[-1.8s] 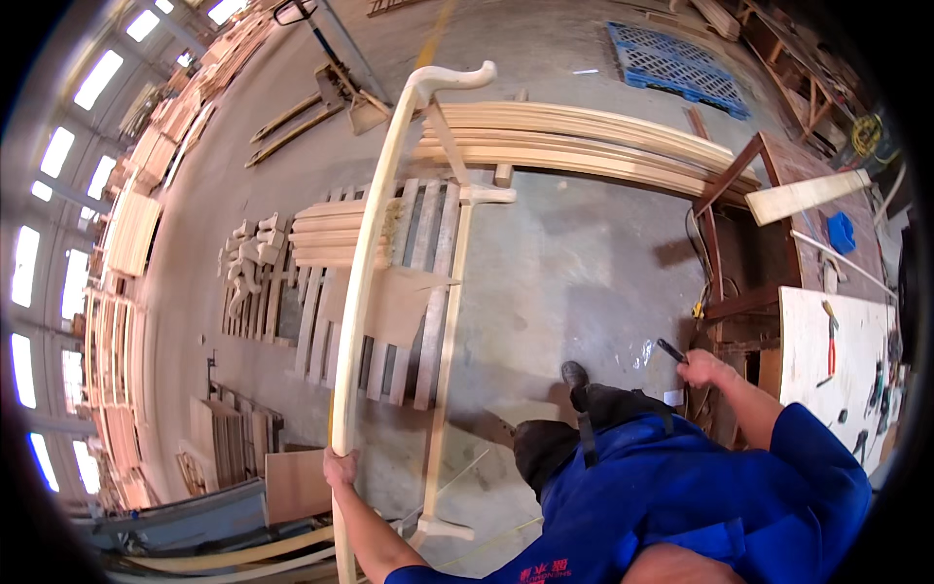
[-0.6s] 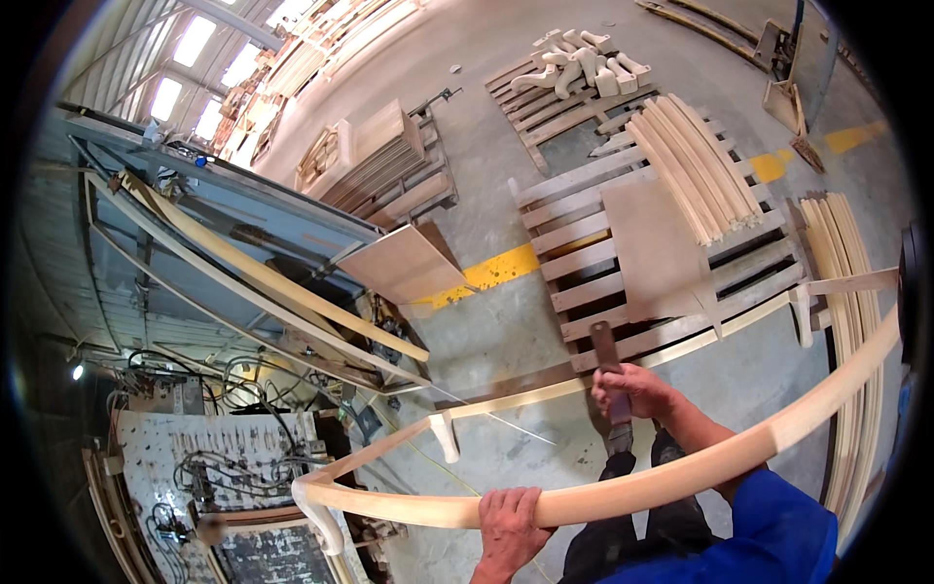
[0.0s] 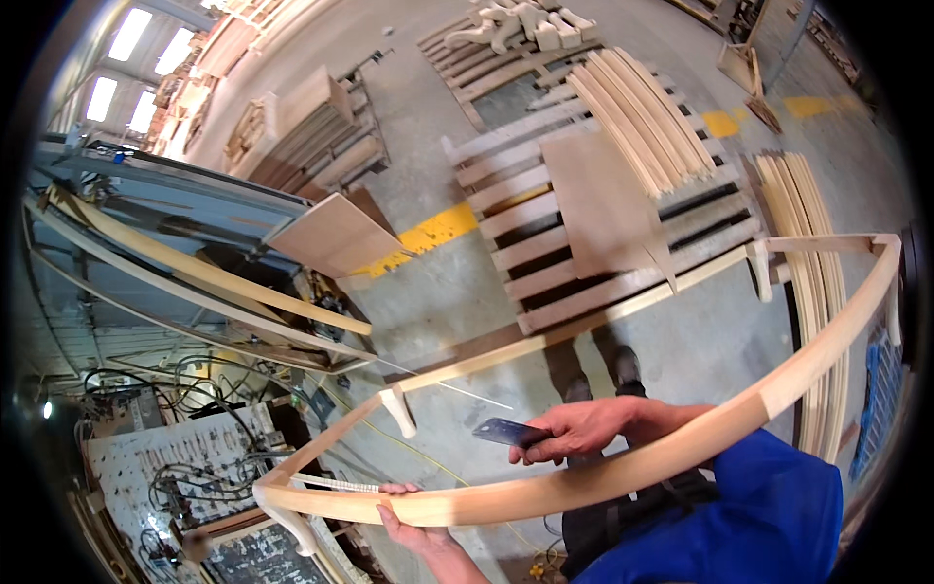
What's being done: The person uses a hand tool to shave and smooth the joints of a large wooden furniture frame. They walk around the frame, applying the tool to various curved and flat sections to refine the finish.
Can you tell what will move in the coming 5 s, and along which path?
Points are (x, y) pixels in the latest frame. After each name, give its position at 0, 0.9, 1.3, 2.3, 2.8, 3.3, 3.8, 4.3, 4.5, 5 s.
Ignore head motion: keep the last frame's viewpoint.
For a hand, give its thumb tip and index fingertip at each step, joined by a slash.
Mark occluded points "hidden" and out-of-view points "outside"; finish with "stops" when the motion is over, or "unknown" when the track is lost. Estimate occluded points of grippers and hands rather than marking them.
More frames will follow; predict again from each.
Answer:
large wooden furniture frame with curved legs: (613, 477) (539, 567) (582, 537) outside outside outside outside outside outside outside
flat metal scraper blade: (514, 434) (703, 485) (855, 399) hidden hidden outside outside outside outside outside
left hand: (383, 506)/(393, 489) (365, 551)/(359, 520) (368, 496)/(353, 451) outside outside outside outside outside outside outside
right hand: (531, 459)/(523, 464) (706, 514)/(673, 515) (832, 462)/(827, 443) unknown

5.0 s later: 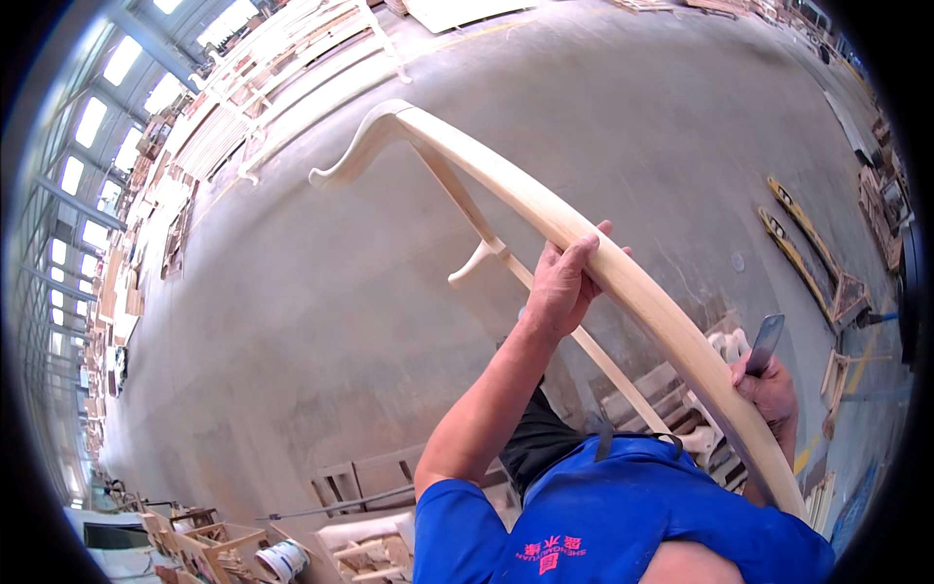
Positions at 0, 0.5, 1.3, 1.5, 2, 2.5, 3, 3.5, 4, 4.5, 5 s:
large wooden furniture frame with curved legs: (638, 296) (479, 168) (340, 106) (321, 105) (287, 102) (264, 111) (254, 121) (248, 122) (250, 121) (277, 110) (315, 123)
flat metal scraper blade: (763, 347) (555, 143) (386, 62) (356, 65) (310, 69) (282, 81) (271, 94) (264, 97) (261, 103) (248, 114) (334, 107)
left hand: (596, 237)/(594, 226) (419, 126)/(432, 127) (309, 97)/(314, 100) (290, 100)/(294, 102) (261, 105)/(264, 107) (244, 118)/(247, 120) (237, 127)/(240, 130) (233, 129)/(236, 133) (230, 127)/(234, 134) (222, 140)/(224, 146) (224, 184)/(227, 188)
right hand: (745, 384)/(746, 379) (544, 173)/(546, 169) (388, 79)/(385, 76) (358, 76)/(354, 74) (312, 76)/(310, 76) (282, 85)/(282, 87) (271, 96)/(271, 98) (262, 98)/(263, 100) (260, 102)/(260, 104) (253, 112)/(253, 116) (337, 104)/(335, 105)

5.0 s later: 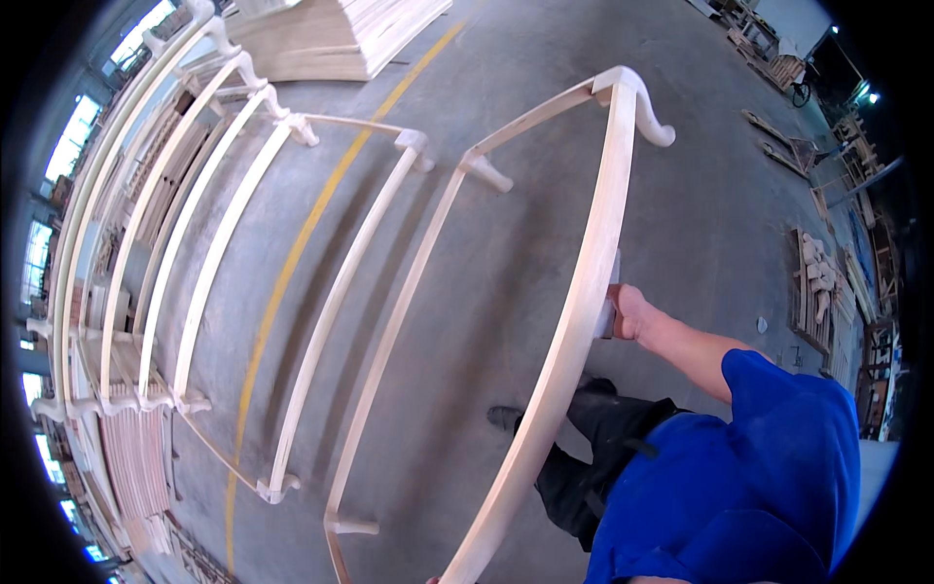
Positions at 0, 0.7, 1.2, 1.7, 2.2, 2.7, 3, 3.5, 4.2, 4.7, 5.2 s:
large wooden furniture frame with curved legs: (569, 355) (659, 401) (649, 402) (655, 373) (681, 303) stops
flat metal scraper blade: (611, 296) (688, 345) (674, 360) (706, 347) (696, 273) (697, 262) (693, 262) (695, 259) hidden hidden hidden
left hand: outside (587, 528)/(591, 522) (594, 508)/(597, 504) (628, 449)/(619, 453) (664, 341)/(648, 339) (688, 308)/(670, 310) (681, 289)/(664, 280) (658, 232)/(651, 211) (651, 225)/(650, 223) stops
right hand: (601, 287)/(582, 290) (686, 334)/(676, 343) (671, 350)/(663, 357) (704, 337)/(700, 347) (700, 274)/(699, 290) (700, 264)/(699, 279) (694, 262)/(697, 276) (703, 255)/(704, 265) (684, 219)/(681, 222) (685, 220)/(682, 223) (696, 232)/(694, 236)

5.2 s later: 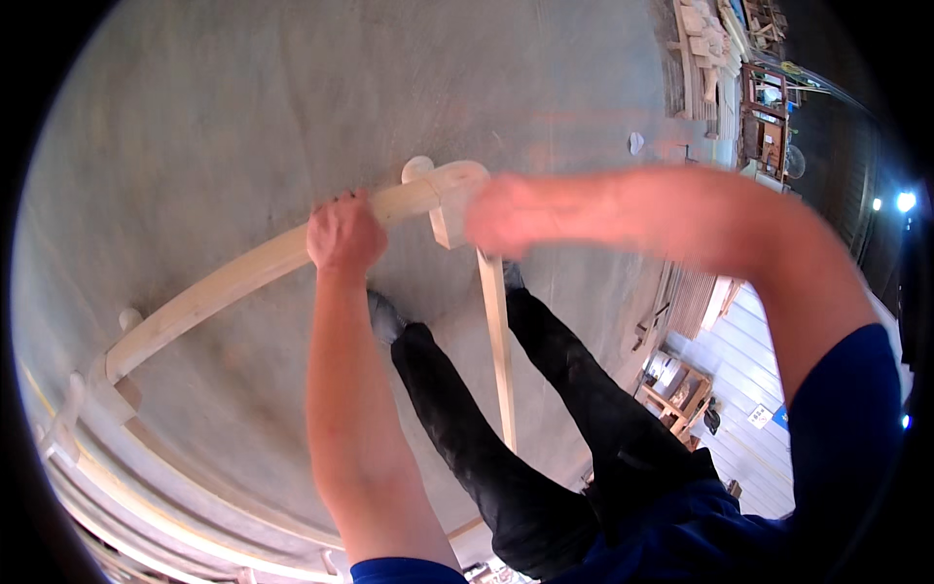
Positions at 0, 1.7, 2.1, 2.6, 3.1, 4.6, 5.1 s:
left hand: (368, 221)/(365, 202) (355, 242)/(336, 192) (453, 238)/(446, 167) (465, 239)/(451, 167) (469, 241)/(450, 169) (466, 179)/(436, 168) (437, 102)/(395, 105)
right hand: (490, 245)/(485, 250) (446, 179)/(436, 200) (427, 171)/(411, 177) (393, 170)/(382, 174) (397, 171)/(385, 175) (477, 287)/(453, 280) (474, 289)/(452, 283)

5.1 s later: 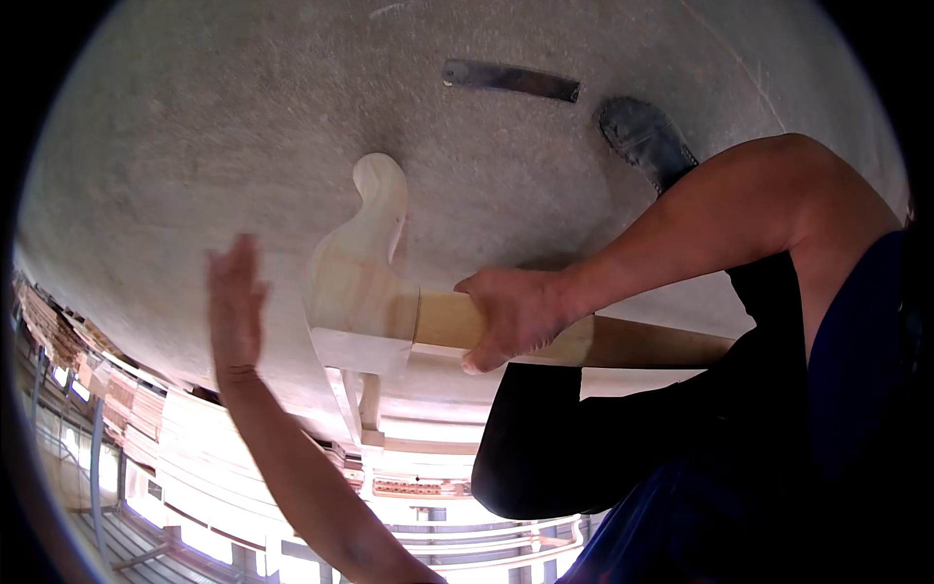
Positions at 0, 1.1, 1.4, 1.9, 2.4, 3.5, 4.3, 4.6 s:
flat metal scraper blade: (511, 80) (504, 77) (537, 73) (630, 115) hidden (356, 483) (364, 436) (375, 436)
left hand: (237, 257)/(260, 239) (433, 485)/(404, 455) (514, 495)/(495, 482) (547, 488)/(542, 478) (584, 474)/(576, 467) (588, 470)/(589, 460) (464, 434)/(473, 418) (460, 411)/(459, 400)
right hand: (478, 366)/(477, 335) (537, 94)/(535, 68) (582, 83)/(565, 73) (677, 122)/(674, 117) (713, 110)/(686, 93) (354, 502)/(359, 498) (360, 452)/(362, 443) (374, 447)/(375, 446)

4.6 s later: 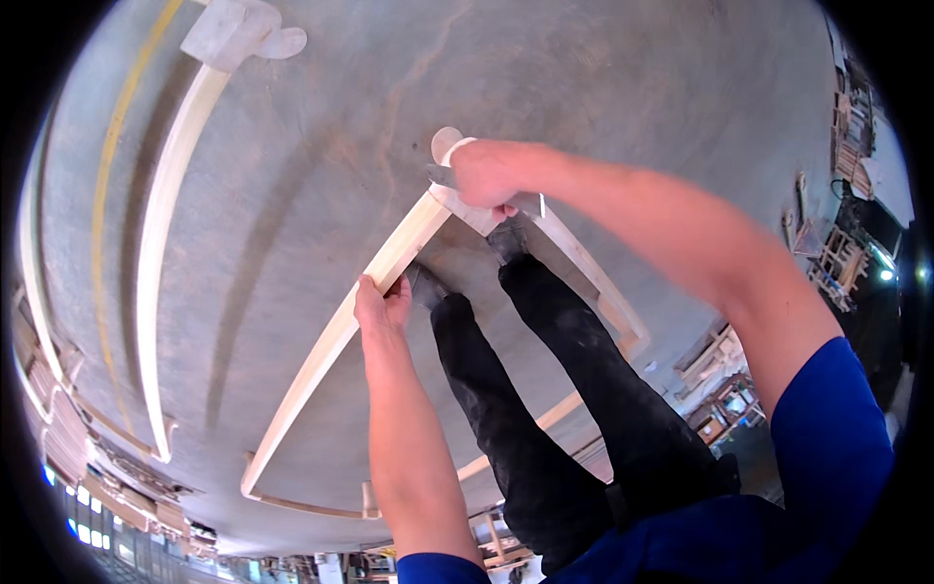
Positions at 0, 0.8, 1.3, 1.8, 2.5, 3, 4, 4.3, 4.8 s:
flat metal scraper blade: (489, 190) (469, 188) (528, 238) (472, 195) (474, 186) (479, 267) (292, 445) (258, 492) (259, 498)
left hand: (363, 273)/(381, 269) (385, 267)/(402, 287) (389, 263)/(402, 282) (390, 273)/(409, 267) (392, 269)/(406, 265) (406, 306)/(422, 299) (441, 474)/(446, 469) (411, 492)/(414, 485) (365, 504)/(367, 502)
right hand: (490, 190)/(500, 203) (455, 187)/(472, 201) (527, 242)/(541, 248) (504, 195)/(518, 204) (486, 184)/(498, 190) (473, 273)/(488, 276) (283, 441)/(287, 440) (255, 493)/(258, 491) (260, 498)/(262, 497)

